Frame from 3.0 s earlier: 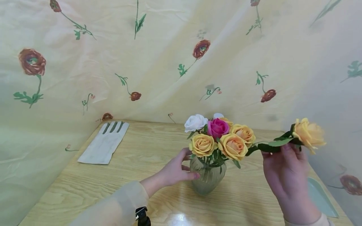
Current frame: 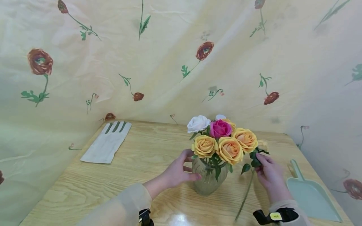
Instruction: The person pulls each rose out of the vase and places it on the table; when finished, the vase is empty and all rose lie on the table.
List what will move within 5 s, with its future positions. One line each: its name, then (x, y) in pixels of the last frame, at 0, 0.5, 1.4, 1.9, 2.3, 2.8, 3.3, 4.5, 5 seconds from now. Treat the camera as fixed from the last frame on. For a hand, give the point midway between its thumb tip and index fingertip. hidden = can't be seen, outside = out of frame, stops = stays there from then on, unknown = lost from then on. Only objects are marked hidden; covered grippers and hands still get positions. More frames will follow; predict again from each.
yellow rose: (255, 160) (244, 165) (237, 172) stops
right hand: (263, 153) (251, 156) (242, 166) (244, 164) (247, 159) (246, 152) (245, 151) (242, 146) (245, 143)

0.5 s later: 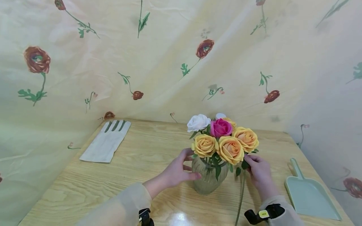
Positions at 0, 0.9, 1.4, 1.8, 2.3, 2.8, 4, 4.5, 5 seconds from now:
yellow rose: (244, 165) (237, 171) stops
right hand: (251, 155) (242, 165) (244, 163) (247, 158) (247, 151) (245, 150) (243, 145) (245, 143) unknown

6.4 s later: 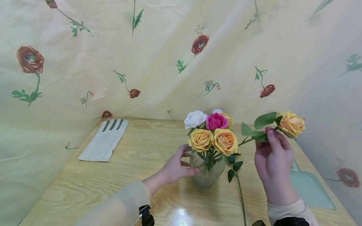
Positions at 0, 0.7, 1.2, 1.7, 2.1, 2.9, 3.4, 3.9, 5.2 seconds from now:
yellow rose: (286, 126) (291, 129) (277, 135) (267, 141) (255, 148) (247, 159) (244, 163) (240, 166) (239, 168)
right hand: (275, 131) (290, 130) unknown

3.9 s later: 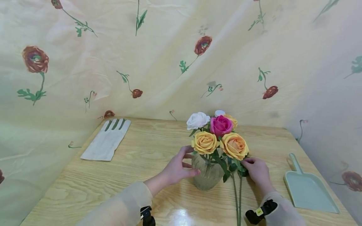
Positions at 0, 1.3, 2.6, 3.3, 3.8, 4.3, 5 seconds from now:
yellow rose: (235, 146) (235, 146) (235, 146) (235, 146) (233, 146) (241, 143) (259, 133)
right hand: (249, 161) (250, 151) (247, 143) (238, 151) (228, 149) (234, 145) (248, 138)

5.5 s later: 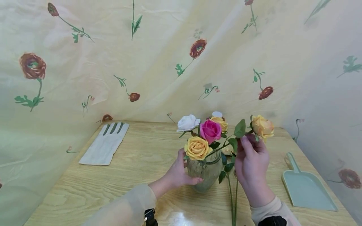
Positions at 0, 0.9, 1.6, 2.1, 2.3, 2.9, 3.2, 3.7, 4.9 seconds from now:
yellow rose: (261, 128) (285, 127) (289, 133) (289, 137) (287, 139) (260, 145) (253, 152) (248, 157) (241, 163)
right hand: (252, 136) (279, 132) (288, 134) (293, 137) (290, 139) (265, 149) (259, 154) (254, 160) (247, 164)

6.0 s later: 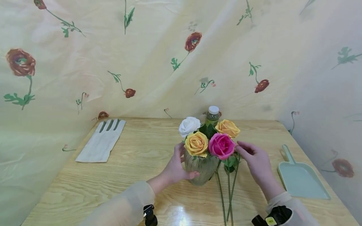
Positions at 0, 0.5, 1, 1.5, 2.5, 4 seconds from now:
yellow rose: (227, 129) (227, 129) (227, 129) (228, 131) (234, 129) (265, 112)
right hand: (243, 144) (235, 145) (228, 146) (227, 142) (231, 135) (259, 121)

